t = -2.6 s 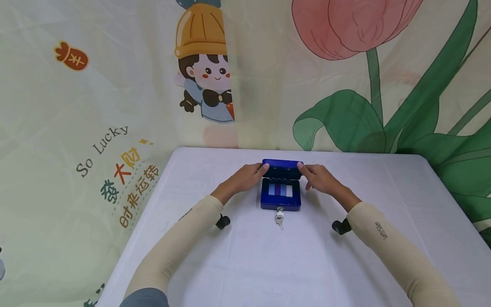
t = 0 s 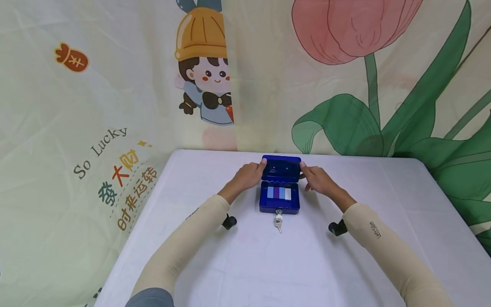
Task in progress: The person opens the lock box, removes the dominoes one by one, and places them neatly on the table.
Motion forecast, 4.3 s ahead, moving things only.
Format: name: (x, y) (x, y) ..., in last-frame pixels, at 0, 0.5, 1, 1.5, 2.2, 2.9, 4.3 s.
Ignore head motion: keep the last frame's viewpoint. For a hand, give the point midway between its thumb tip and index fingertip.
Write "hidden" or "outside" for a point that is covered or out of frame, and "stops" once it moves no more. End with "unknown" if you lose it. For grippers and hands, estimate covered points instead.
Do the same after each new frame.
left hand: (251, 167) (249, 173) (253, 183) (257, 190) stops
right hand: (286, 166) (286, 172) (285, 176) (274, 184) (261, 193) (257, 195) (254, 197)

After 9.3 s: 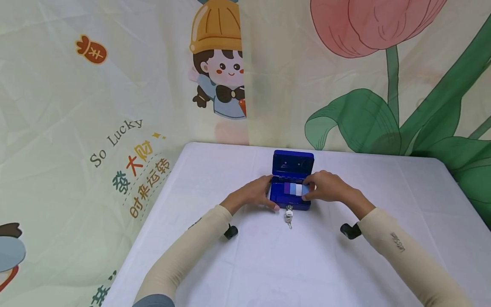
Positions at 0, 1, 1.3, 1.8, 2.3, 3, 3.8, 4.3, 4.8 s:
light blue domino: (305, 190) (318, 192) (320, 195) (320, 198) (319, 200) stops
right hand: (289, 192) (302, 194) (304, 196) (304, 199) (303, 201) (302, 201) (302, 201) (303, 199) (294, 193)

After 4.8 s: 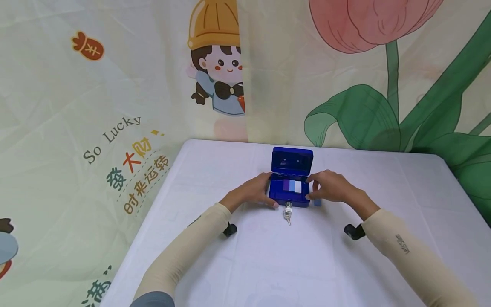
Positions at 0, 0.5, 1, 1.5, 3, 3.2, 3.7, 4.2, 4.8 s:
right hand: (293, 190) (277, 188) (273, 188) (271, 188) (262, 190) (259, 189) (259, 190) stops

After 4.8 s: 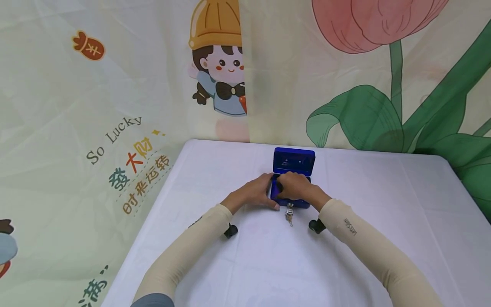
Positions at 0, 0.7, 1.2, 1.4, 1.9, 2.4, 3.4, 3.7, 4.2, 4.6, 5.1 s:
purple domino: (279, 191) (284, 189) (288, 189) (291, 190) (299, 191) (302, 192) (323, 192) (330, 194) (332, 197) (333, 201) (331, 202)
right hand: (264, 192) (270, 190) (274, 190) (275, 191) (284, 192) (287, 194) (307, 193) (313, 196) (316, 199) (315, 201) (314, 203)

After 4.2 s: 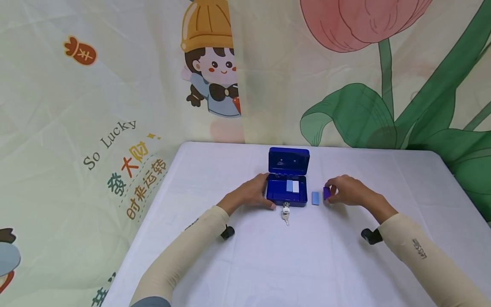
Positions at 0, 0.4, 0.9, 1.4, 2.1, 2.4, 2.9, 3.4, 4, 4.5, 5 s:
right hand: (311, 195) (311, 197) (310, 199) (310, 199) (310, 199) (309, 199) (309, 199) (306, 194) (292, 187) (282, 186) (278, 187)

